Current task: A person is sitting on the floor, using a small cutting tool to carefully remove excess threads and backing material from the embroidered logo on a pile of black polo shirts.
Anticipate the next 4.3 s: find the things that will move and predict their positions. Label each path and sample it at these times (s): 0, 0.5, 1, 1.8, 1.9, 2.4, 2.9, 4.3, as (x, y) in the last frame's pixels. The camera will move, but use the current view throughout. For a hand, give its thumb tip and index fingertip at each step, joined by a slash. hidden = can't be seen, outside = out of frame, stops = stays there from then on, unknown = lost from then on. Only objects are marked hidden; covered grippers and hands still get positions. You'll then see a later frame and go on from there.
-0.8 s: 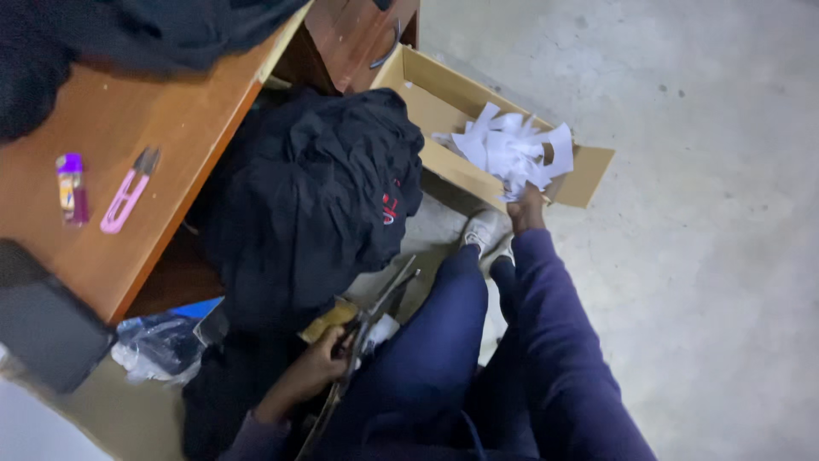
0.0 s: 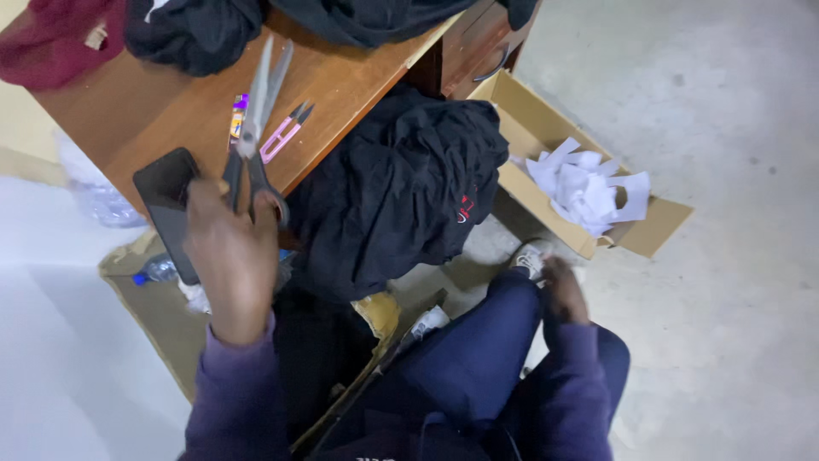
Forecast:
large scissors with dark handles: (250, 138) (224, 105) (238, 90) (238, 90) (238, 90) hidden hidden hidden
pink thread snips: (285, 133) (287, 126) (371, 203) (487, 416) (498, 446) (550, 387) (418, 448) (525, 412)
black polo shirt with embroidered logo: (403, 192) (403, 192) (403, 192) (483, 286) (506, 334) (509, 360) (508, 383) (523, 388)
left hand: (262, 206)/(224, 196) (298, 118)/(265, 94) (370, 207)/(376, 198) (496, 424)/(509, 431) outside (555, 415)/(569, 377) outside (512, 421)/(525, 402)
right hand: (542, 285)/(545, 255) (519, 324)/(536, 306) (523, 329)/(542, 315) (563, 377)/(545, 360) (612, 403)/(614, 383) (567, 408)/(570, 387) (639, 455)/(671, 454) (551, 441)/(545, 406)

